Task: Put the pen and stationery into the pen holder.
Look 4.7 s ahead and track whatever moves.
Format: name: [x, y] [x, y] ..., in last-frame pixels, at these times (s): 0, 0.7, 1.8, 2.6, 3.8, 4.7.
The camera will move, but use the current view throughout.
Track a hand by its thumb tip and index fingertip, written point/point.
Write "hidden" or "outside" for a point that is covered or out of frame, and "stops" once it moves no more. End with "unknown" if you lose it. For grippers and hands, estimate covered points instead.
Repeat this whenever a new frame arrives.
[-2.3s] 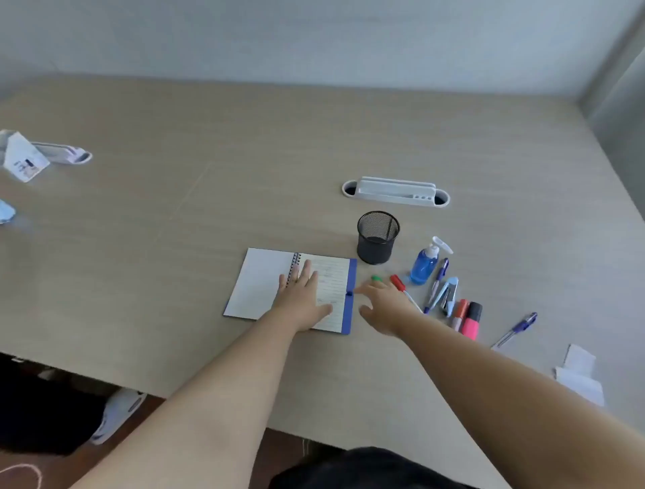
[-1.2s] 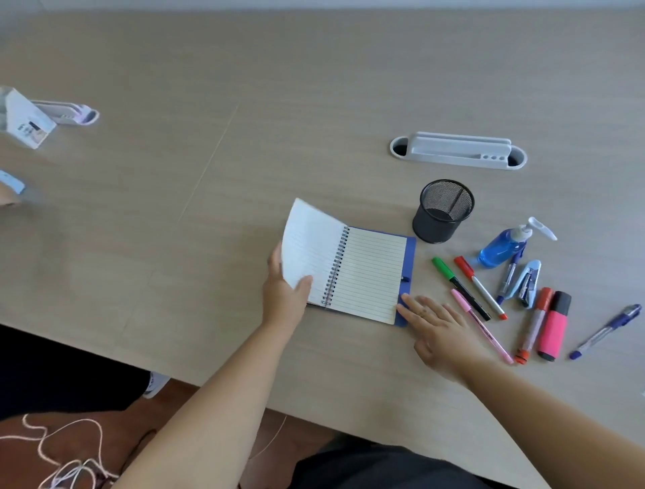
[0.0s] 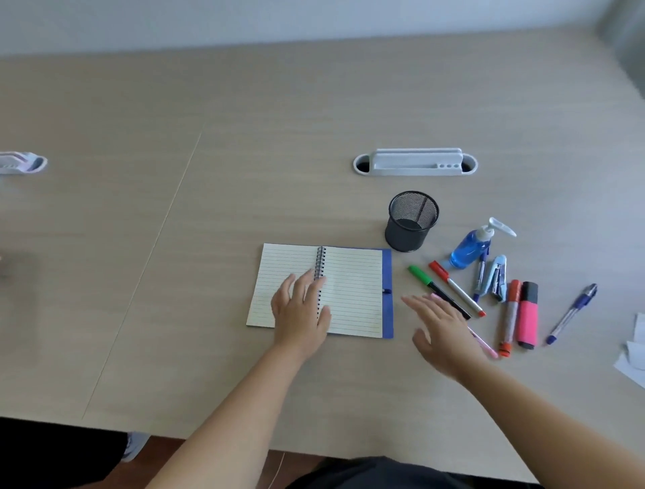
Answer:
green-capped pen: [435, 289] [429, 278] [476, 277] stops
thin pink pen: [476, 336] [441, 335] [405, 211] [464, 283] stops
red-capped white pen: [457, 288] [457, 288] [457, 288] [445, 205] [466, 291] [466, 291]
blue ballpoint pen: [481, 272] [481, 272] [481, 272] [481, 272] [520, 268] [475, 287]
black mesh pen holder: [410, 221] [410, 221] [410, 221] [412, 223] [430, 261] [453, 306]
left hand: [325, 306]/[323, 281] [426, 336]/[436, 330] [392, 217]/[403, 199] [402, 224]/[403, 194] [414, 263]/[409, 246] [434, 306]/[430, 284]
right hand: [418, 330]/[404, 294] [431, 291]/[429, 282] [451, 267]/[441, 245] [435, 213]/[438, 190] [518, 265]/[520, 280] [538, 310]/[544, 297]

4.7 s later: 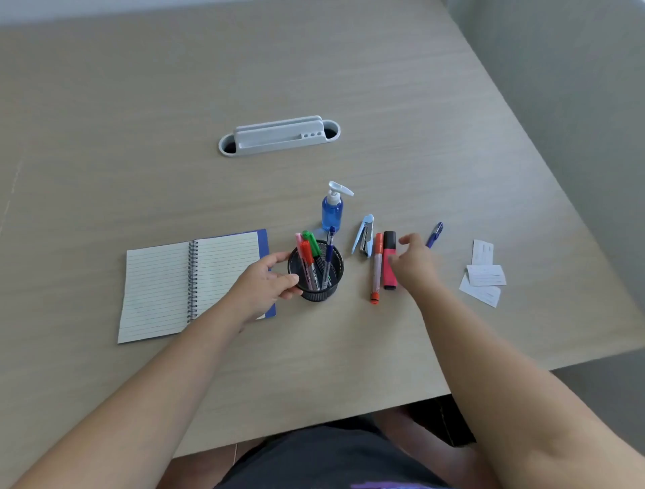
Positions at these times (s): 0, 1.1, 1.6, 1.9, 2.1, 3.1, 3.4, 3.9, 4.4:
orange marker: [377, 268] [377, 268] [377, 268] [390, 264] [414, 305] [305, 252] [312, 258] stops
blue ballpoint pen: [433, 237] [419, 249] [436, 279] [463, 280] [490, 244] [357, 243] [351, 248] stops
light blue stapler: [364, 235] [364, 235] [364, 235] [364, 235] [364, 235] [364, 235] [364, 235] [359, 237] [372, 260]
black mesh pen holder: [316, 271] [336, 274] stops
left hand: [296, 277]/[295, 256] [325, 326]/[332, 319] [382, 291]/[393, 273] [381, 300]/[388, 275] [407, 310]/[410, 300] [317, 250]/[307, 233] [320, 273]/[286, 238] [339, 291]/[319, 242] [342, 291]/[318, 255]
right hand: [396, 256]/[402, 242] [410, 243]/[410, 244] [433, 282]/[443, 262] [454, 285]/[459, 278] [470, 250]/[483, 244] [349, 243]/[352, 229] [390, 216]/[383, 219] [354, 234]/[369, 225] [375, 255]/[388, 240]

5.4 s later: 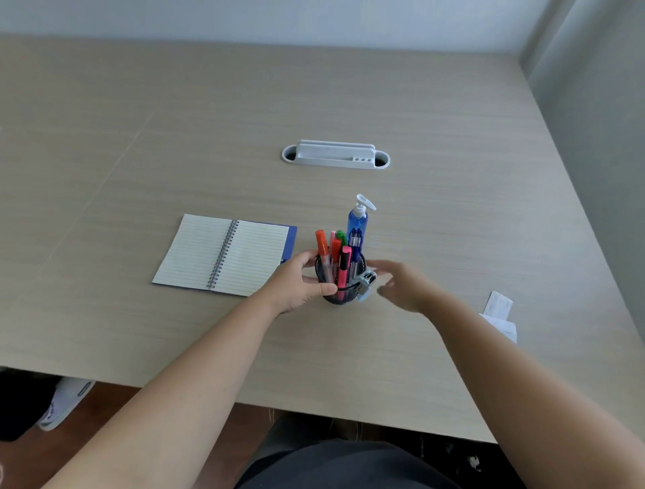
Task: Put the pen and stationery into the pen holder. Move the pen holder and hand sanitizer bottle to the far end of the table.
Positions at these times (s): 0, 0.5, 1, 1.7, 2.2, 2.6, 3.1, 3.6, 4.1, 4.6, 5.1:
light blue stapler: [364, 283] [309, 163] stops
black mesh pen holder: [341, 276] [321, 255] [290, 178] [303, 165] stops
blue hand sanitizer pump bottle: [358, 222] [358, 222] [358, 222] [358, 222] [358, 222] [358, 222] [357, 224] [355, 172] [351, 156] stops
left hand: [338, 290]/[327, 253] [315, 265]/[307, 230] [277, 177]/[277, 167] [289, 162]/[284, 156] [288, 159]/[282, 161] [301, 226]/[303, 217] [307, 234]/[305, 213] stops
right hand: [383, 288]/[365, 261] [355, 280]/[332, 245] [312, 201]/[297, 171] [313, 176]/[310, 156] [308, 188]/[328, 166] [345, 269]/[338, 254] [348, 231]/[364, 220] [344, 175]/[362, 170] [341, 159]/[359, 156] [343, 160]/[360, 153] [351, 183]/[379, 173]

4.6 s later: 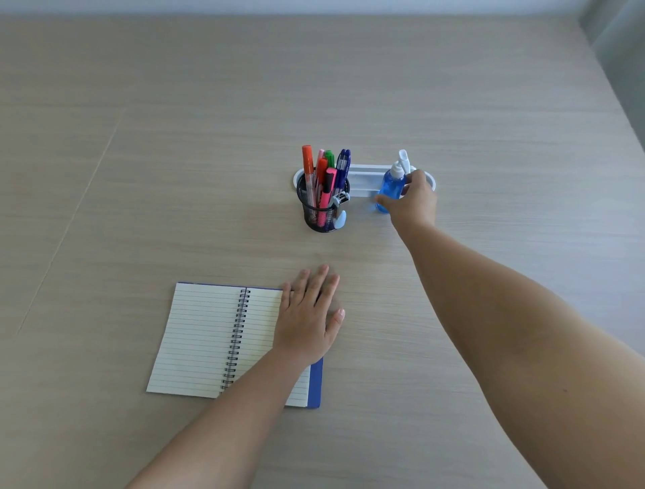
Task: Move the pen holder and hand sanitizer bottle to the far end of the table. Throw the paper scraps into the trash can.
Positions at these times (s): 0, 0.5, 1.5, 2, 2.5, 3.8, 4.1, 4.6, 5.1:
white paper scraps: hidden hidden [591, 417] [589, 421] outside [585, 447] [601, 455] [626, 475] outside
white paper slip: [589, 456] [589, 456] [589, 456] [589, 456] [598, 455] [585, 446] [584, 446] [589, 447] outside
left hand: [338, 308]/[333, 273] [340, 305]/[332, 271] [544, 409]/[554, 377] [588, 441]/[612, 399] [573, 447]/[598, 411] [560, 446]/[587, 428] [557, 442]/[578, 426] [562, 445]/[577, 415] outside
right hand: [379, 197]/[401, 185] [394, 232]/[429, 213] [595, 439]/[608, 407] [612, 448]/[609, 411] outside [592, 478]/[604, 453] [600, 486]/[622, 480] outside outside

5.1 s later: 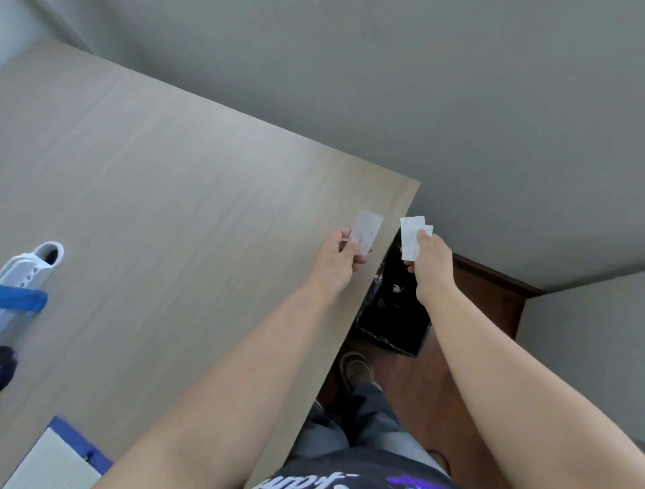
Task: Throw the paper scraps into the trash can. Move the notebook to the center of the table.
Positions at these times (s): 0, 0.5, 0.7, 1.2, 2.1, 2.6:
white paper scraps: [414, 237] [453, 293] [435, 305] [416, 289] hidden hidden
white paper slip: [365, 232] [415, 284] [409, 293] [416, 281] hidden hidden
left hand: [351, 242]/[358, 238] [403, 292]/[407, 288] [399, 300]/[404, 297] [405, 306]/[397, 303] [196, 340]/[206, 328] outside
right hand: [423, 235]/[412, 241] [457, 297]/[452, 292] [441, 306]/[438, 301] [434, 305]/[430, 305] [239, 293]/[226, 292] [154, 449]/[133, 449]

